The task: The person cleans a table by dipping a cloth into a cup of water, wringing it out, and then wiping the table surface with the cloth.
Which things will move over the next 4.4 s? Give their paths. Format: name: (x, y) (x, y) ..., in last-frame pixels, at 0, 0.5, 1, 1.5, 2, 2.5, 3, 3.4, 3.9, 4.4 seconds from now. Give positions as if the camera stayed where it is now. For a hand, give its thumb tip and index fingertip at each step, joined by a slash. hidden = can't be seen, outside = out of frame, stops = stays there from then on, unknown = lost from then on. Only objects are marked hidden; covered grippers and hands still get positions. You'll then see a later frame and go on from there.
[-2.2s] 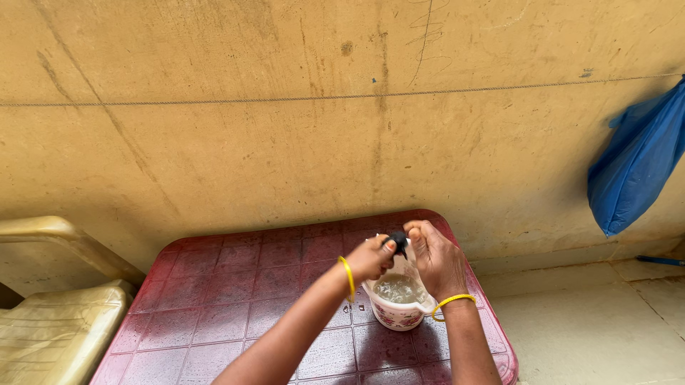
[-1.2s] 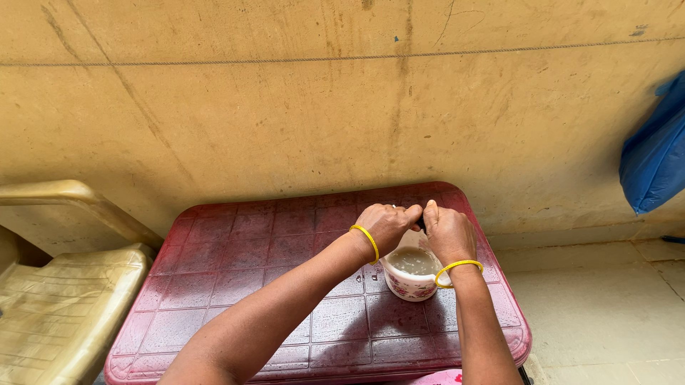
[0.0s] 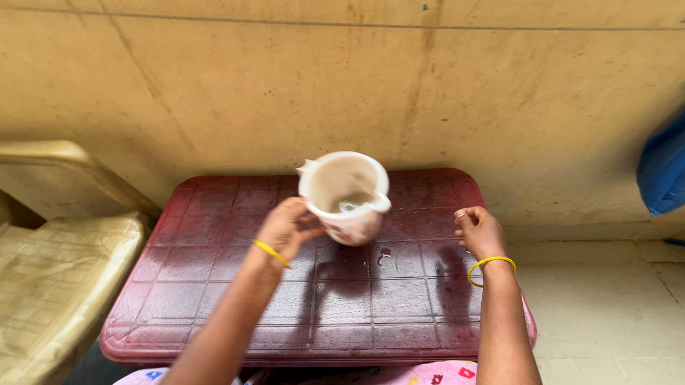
white floral plastic mug: (347, 198) (191, 194) stops
black cloth: hidden (344, 237) (335, 220) (312, 241) (339, 235) (318, 236) (292, 241) (303, 244) (334, 216) (459, 231)
left hand: (306, 201)/(310, 204) (183, 210)/(178, 205) (266, 229)/(265, 222) (304, 250)/(292, 246) (305, 251)/(302, 240) (313, 255)/(312, 241) (277, 265)/(280, 249) (273, 240)/(283, 241) (264, 236)/(267, 222) (286, 277)/(296, 249)
right hand: (459, 213)/(457, 217) (364, 241)/(342, 225) (339, 226)/(340, 224) (315, 240)/(313, 241) (344, 234)/(346, 233) (336, 226)/(335, 223) (343, 241)/(335, 241) (318, 266)/(314, 254) (390, 209)/(390, 202) (471, 240)/(477, 228)

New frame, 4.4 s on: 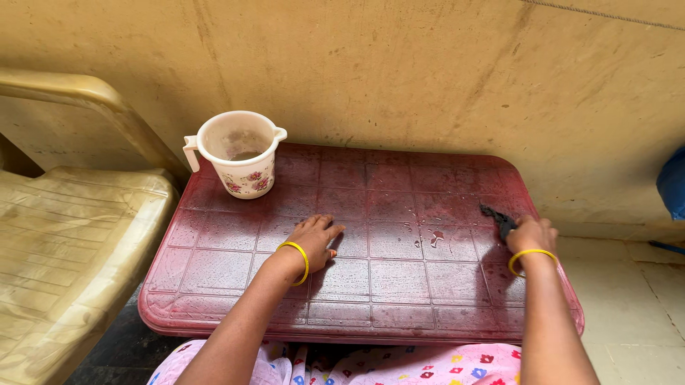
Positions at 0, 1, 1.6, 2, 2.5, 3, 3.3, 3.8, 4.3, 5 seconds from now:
black cloth: (501, 222) (473, 198) (334, 202) (451, 204) (481, 246) (365, 251) (479, 219) (289, 207) (406, 276) (408, 234)
left hand: (334, 256)/(343, 227) (332, 258)/(342, 230) (307, 197)/(295, 174) (359, 240)/(353, 212) (359, 238)/(353, 212) (316, 202)/(329, 197) (311, 204)/(310, 191) (288, 186)/(286, 173) (297, 197)/(296, 184) (397, 265)/(395, 235)
right hand: (514, 232)/(520, 221) (510, 187)/(509, 184) (306, 220)/(302, 214) (465, 221)/(457, 215) (454, 252)/(454, 238) (385, 249)/(374, 233) (495, 217)/(496, 212) (265, 251)/(258, 244) (446, 265)/(454, 268) (500, 229)/(495, 223)

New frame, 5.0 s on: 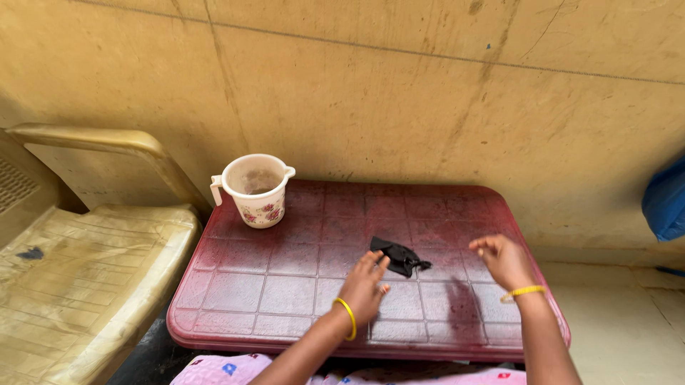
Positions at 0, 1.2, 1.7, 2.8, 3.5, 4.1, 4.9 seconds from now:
white floral plastic mug: (257, 190) (257, 190) (257, 190) (257, 190) (257, 190) (257, 190) (242, 188)
black cloth: (397, 257) (384, 188) (375, 198) (439, 278) (470, 247) (366, 300) (465, 245)
left hand: (387, 285)/(385, 258) (390, 203)/(376, 190) (412, 220)/(390, 208) (322, 278)/(308, 252) (310, 266)/(300, 255) (307, 253)/(305, 251) (241, 207)/(245, 206)
right hand: (480, 252)/(476, 247) (506, 260)/(508, 259) (502, 250)/(505, 250) (434, 290)/(441, 278) (472, 257)/(476, 263) (373, 334)/(375, 316) (471, 258)/(475, 246)

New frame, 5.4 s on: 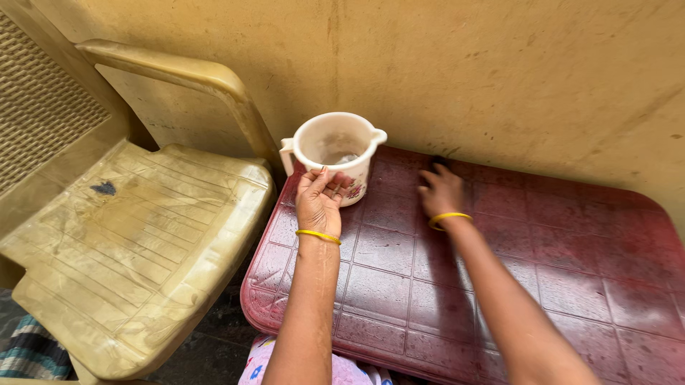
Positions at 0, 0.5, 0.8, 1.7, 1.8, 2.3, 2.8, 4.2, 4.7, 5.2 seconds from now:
white floral plastic mug: (336, 155) (296, 139) (333, 150) (374, 185) stops
black cloth: (439, 165) (305, 276) (367, 196) (325, 307) (389, 276) (677, 273) (545, 239) (609, 247) (502, 272) (573, 233)
left hand: (323, 170)/(321, 168) (283, 167)/(276, 165) (311, 173)/(306, 166) (332, 183)/(328, 181) (329, 182)/(322, 180) (418, 260)/(420, 249) (343, 223)/(346, 215) (429, 300)/(429, 290) (543, 337)/(541, 307) (592, 278)/(601, 252)
right hand: (423, 191)/(425, 174) (318, 311)/(294, 307) (383, 221)/(371, 215) (336, 331)/(322, 312) (411, 312)/(400, 293) outside (543, 263)/(545, 245) (657, 303)/(653, 289) (649, 300)/(637, 292) (683, 299)/(674, 290)

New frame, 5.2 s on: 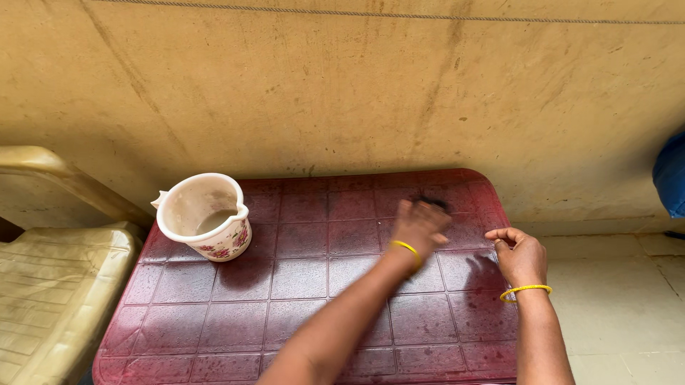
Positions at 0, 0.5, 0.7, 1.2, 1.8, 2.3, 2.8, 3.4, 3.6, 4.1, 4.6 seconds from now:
black cloth: (430, 204) (340, 216) (462, 314) (134, 301) (456, 328) (355, 237) (507, 245) (407, 288) (437, 245) (443, 213) (268, 229)
left hand: (439, 241)/(444, 216) (376, 250)/(362, 225) (461, 378)/(465, 337) (175, 324)/(156, 307) (441, 334)/(466, 317) (308, 268)/(296, 241) (310, 272)/(298, 245) (310, 271)/(298, 245) (311, 270)/(299, 243) (314, 273)/(302, 245) (317, 273)/(304, 245)
right hand: (496, 240)/(491, 235) (496, 243)/(490, 237) (497, 242)/(490, 236) (488, 249)/(481, 244) (484, 247)/(478, 243) (374, 261)/(361, 251) (513, 282)/(523, 268) (422, 276)/(426, 267) (493, 236)/(503, 225) (423, 224)/(445, 203) (268, 226)/(262, 208)

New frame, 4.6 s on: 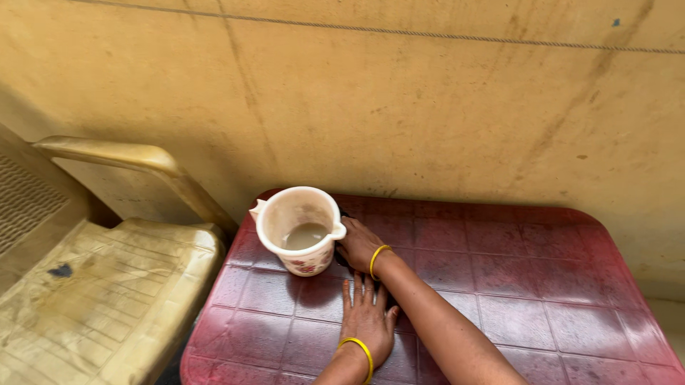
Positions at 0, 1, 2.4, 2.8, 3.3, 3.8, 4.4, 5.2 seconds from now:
white floral plastic mug: (301, 230) (301, 230) (307, 213) (204, 171) (224, 188) (281, 202) (307, 210) (402, 255)
black cloth: (341, 252) (601, 273) (539, 257) (318, 199) (237, 303) (538, 247) (311, 303) outside
left hand: (395, 309)/(381, 275) (388, 306)/(378, 272) (286, 227)/(278, 226) (196, 211)/(186, 208) (196, 218)/(195, 220) (244, 224)/(246, 225) (267, 233)/(269, 232) (358, 265)/(362, 265)
right hand: (340, 249)/(335, 229) (601, 267)/(618, 284) (474, 240)/(503, 231) (288, 232)/(293, 209) (260, 380)/(244, 354) (523, 264)/(539, 261) (296, 378)/(290, 345) outside

